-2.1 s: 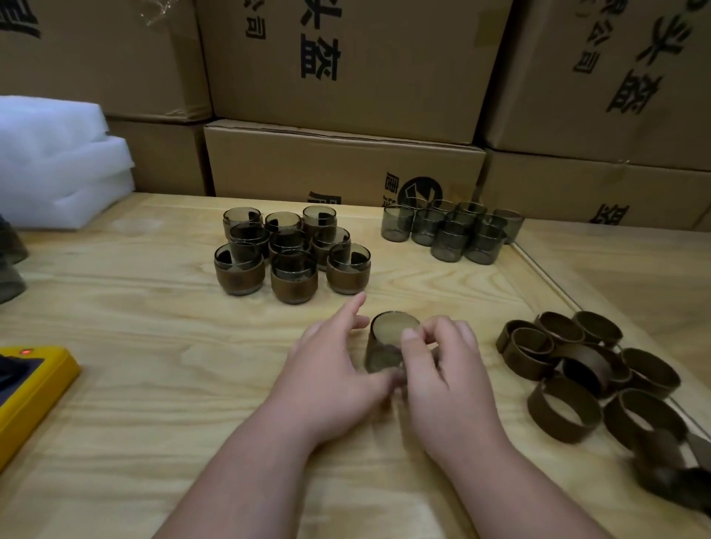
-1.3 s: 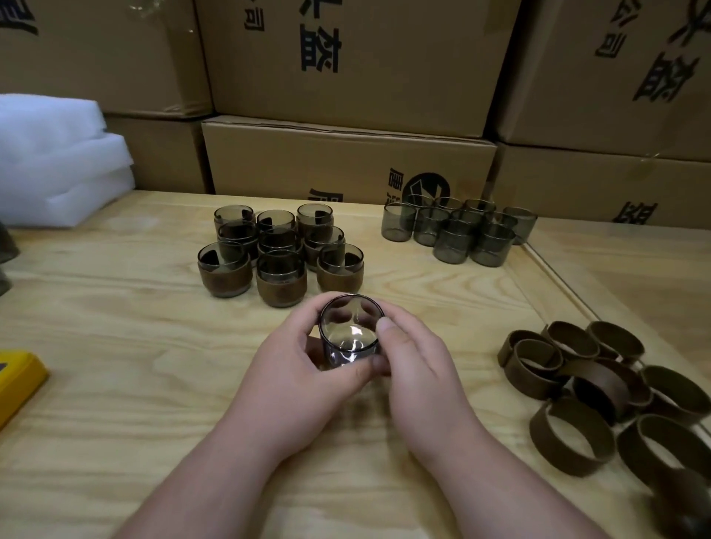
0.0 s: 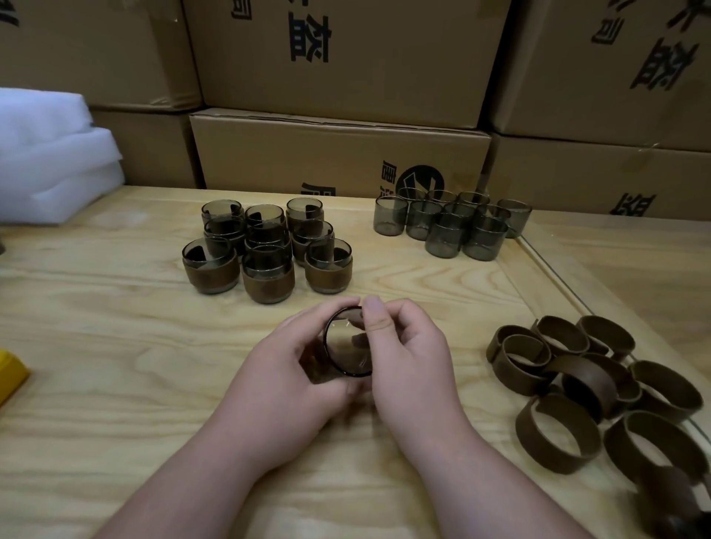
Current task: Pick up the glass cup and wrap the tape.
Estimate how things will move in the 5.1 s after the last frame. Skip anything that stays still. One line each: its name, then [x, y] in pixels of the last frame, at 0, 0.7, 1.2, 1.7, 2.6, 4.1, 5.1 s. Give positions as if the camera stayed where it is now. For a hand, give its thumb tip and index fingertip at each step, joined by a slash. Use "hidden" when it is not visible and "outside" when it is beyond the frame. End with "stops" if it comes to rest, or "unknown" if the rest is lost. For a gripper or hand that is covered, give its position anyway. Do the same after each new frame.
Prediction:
smoky glass cup: [348, 342] [328, 321] [348, 339] [346, 332] [341, 335] [302, 338] [362, 298]
left hand: [368, 395]/[368, 302] [354, 357]/[332, 285] [376, 387]/[349, 303] [363, 378]/[346, 304] [329, 333]/[349, 298] [264, 288]/[308, 281] [320, 308]/[336, 284]
right hand: [365, 297]/[355, 320] [338, 327]/[332, 298] [369, 292]/[366, 324] [322, 332]/[360, 311] [376, 304]/[349, 323] [306, 359]/[308, 300] [376, 297]/[392, 283]

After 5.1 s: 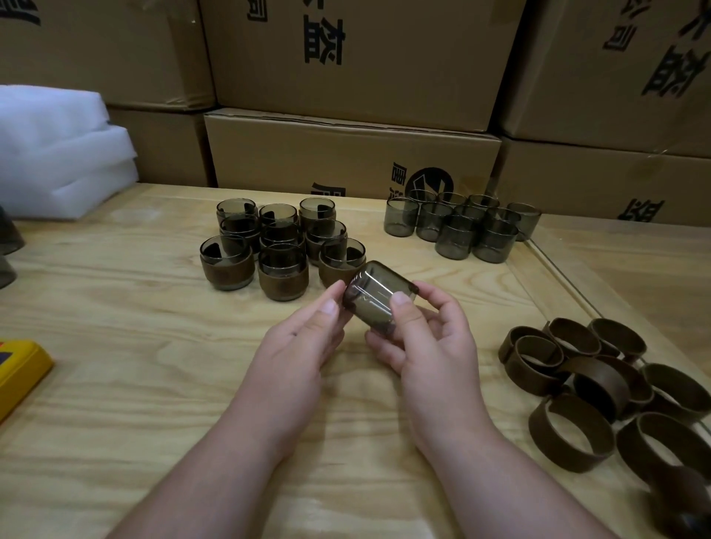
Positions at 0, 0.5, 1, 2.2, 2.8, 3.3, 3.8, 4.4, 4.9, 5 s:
smoky glass cup: [380, 297] [357, 314] [384, 303] [359, 322] [352, 309] [357, 332] [356, 343] stops
brown tape band: [597, 388] [597, 388] [597, 388] [597, 388] [597, 388] [597, 388] [597, 388] [501, 336] [445, 306] [440, 315]
brown tape band: [522, 346] [522, 346] [522, 346] [522, 346] [522, 346] [522, 346] [485, 339] [432, 330] [420, 334] [411, 347]
left hand: [341, 305]/[355, 282] [335, 303]/[374, 296] [332, 309]/[354, 291] [340, 305]/[353, 290] [340, 309]/[318, 280] [374, 339]/[359, 298] [374, 355]/[378, 309] [371, 347]/[369, 303] stops
right hand: [393, 296]/[409, 282] [369, 319]/[376, 282] [382, 308]/[410, 281] [369, 322]/[319, 341] [397, 305]/[349, 320] [430, 300]/[482, 278] [427, 311]/[457, 280] [409, 316]/[403, 295] [403, 319]/[434, 277] [405, 317]/[428, 293]

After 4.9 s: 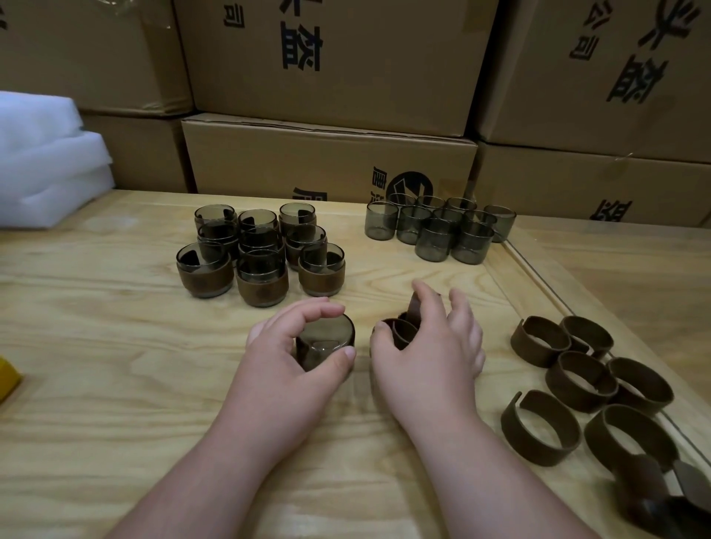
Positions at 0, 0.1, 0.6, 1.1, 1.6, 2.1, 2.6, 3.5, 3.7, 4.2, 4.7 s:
smoky glass cup: [325, 346] [326, 346] [329, 346] [310, 365] stops
brown tape band: [421, 308] [416, 317] [379, 302] [331, 317] [320, 310] [332, 308] [317, 300] [316, 300] [313, 300] [313, 300] [313, 308]
brown tape band: hidden hidden hidden [377, 328] [377, 312] [388, 290] [422, 334] hidden hidden [460, 362] [510, 381]
brown tape band: [394, 337] [386, 349] [371, 369] [371, 369] [371, 369] [371, 369] [371, 369] [397, 343] [398, 349] [451, 372] [482, 380]
left hand: [350, 355]/[345, 307] [350, 355]/[345, 308] [361, 352]/[343, 288] [369, 354]/[336, 287] [327, 319]/[308, 277] [346, 327]/[312, 306] [313, 311]/[296, 301] [323, 302]/[296, 303] [302, 310]/[295, 304] [312, 302]/[297, 302] [311, 320]/[291, 293]
right hand: [381, 322]/[411, 280] [382, 320]/[405, 296] [380, 315]/[373, 297] [370, 318]/[372, 294] [372, 297]/[374, 280] [386, 289]/[408, 272] [429, 298]/[427, 294] [382, 330]/[372, 320] [376, 318]/[372, 277] [364, 291]/[406, 260] [321, 335]/[324, 274]

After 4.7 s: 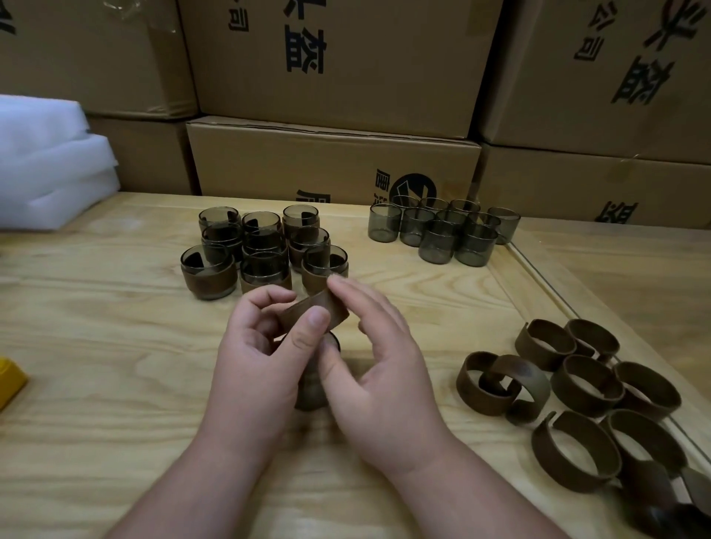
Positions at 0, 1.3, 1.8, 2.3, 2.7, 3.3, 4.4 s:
brown tape band: [317, 311] [298, 318] [323, 307] [318, 313] [317, 313] [332, 304] [337, 309]
left hand: [315, 323]/[294, 296] [243, 298]/[305, 302] [293, 306]/[304, 291] [282, 295]/[301, 298] [271, 297]/[303, 301] [316, 321]/[315, 286] [332, 325]/[320, 291]
right hand: [324, 338]/[328, 277] [311, 342]/[327, 295] [317, 343]/[341, 279] [304, 360]/[328, 281] [319, 348]/[330, 289] [334, 336]/[352, 277] [335, 336]/[353, 285]

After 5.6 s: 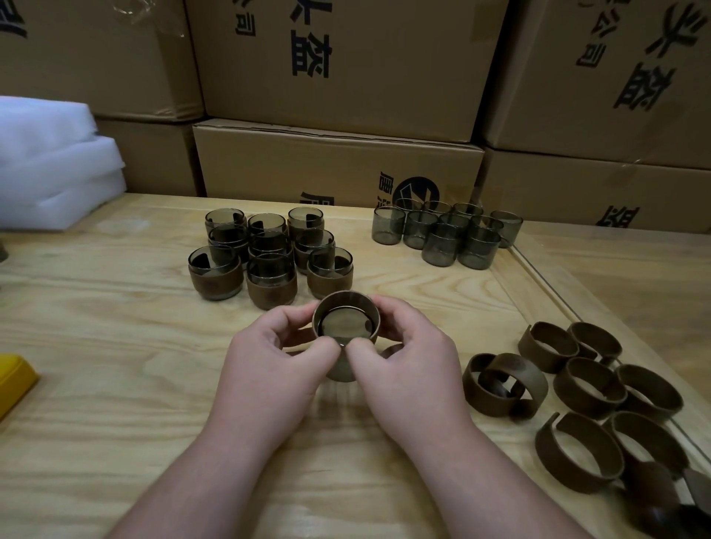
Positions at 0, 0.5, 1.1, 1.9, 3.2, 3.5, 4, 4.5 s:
smoky glass cup: [345, 343] [344, 346] [348, 350] [346, 316] [355, 327] [361, 328] [351, 336] [357, 345]
brown tape band: [345, 318] [346, 319] [350, 346] [347, 319] [348, 319] [353, 320] [348, 330] [361, 341]
left hand: [329, 343]/[335, 312] [327, 346]/[339, 316] [321, 328]/[344, 321] [310, 308]/[318, 291] [328, 338]/[327, 297] [338, 339]/[336, 302] [359, 340]/[347, 300] [382, 378]/[367, 300]
right hand: [354, 344]/[349, 300] [359, 345]/[347, 307] [317, 368]/[332, 314] [382, 302]/[354, 289] [373, 302]/[357, 299] [386, 308]/[362, 296] [360, 307]/[356, 306] [350, 321]/[371, 299]

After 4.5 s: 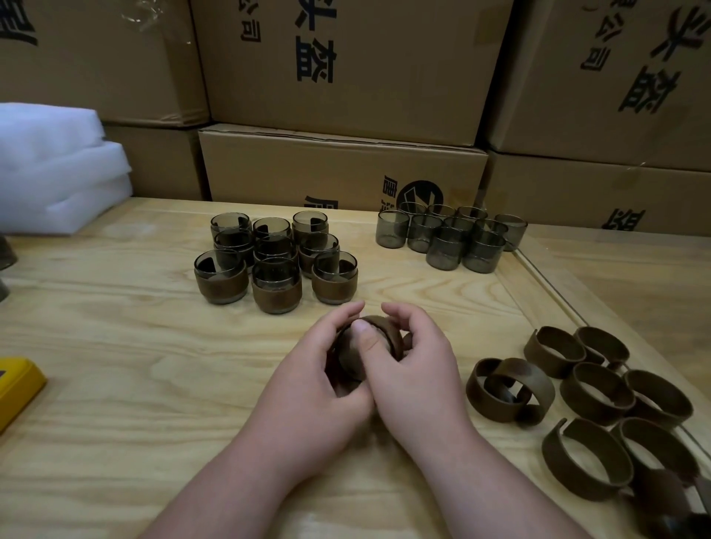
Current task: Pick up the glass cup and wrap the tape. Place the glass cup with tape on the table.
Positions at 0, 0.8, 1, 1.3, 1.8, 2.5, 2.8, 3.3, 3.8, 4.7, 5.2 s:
smoky glass cup: [362, 350] [317, 328] [268, 324] [247, 311] [243, 299] stops
smoky glass cup: [446, 248] [446, 248] [446, 248] [446, 248] [446, 248] [446, 248] [441, 247] [425, 276] [387, 339] [342, 334] [341, 333]
brown tape band: [366, 346] [317, 339] [268, 335] [248, 320] [244, 310] stops
left hand: [387, 383]/[372, 305] [322, 350]/[315, 331] [286, 329]/[267, 325] [252, 324]/[232, 304] [303, 337]/[305, 325] [306, 333]/[308, 323] [304, 332]/[308, 323] [318, 340]/[320, 302] [372, 379]/[337, 293] [350, 371]/[357, 310] [348, 372]/[359, 312]
right hand: [355, 326]/[376, 303] [359, 339]/[360, 309] [361, 340]/[362, 312] [364, 340]/[363, 313] [362, 355]/[376, 314] [401, 273]/[424, 240] [402, 263]/[425, 243] [384, 304]/[407, 268] [389, 339]/[382, 324] [330, 351]/[341, 306] [336, 356]/[340, 308]

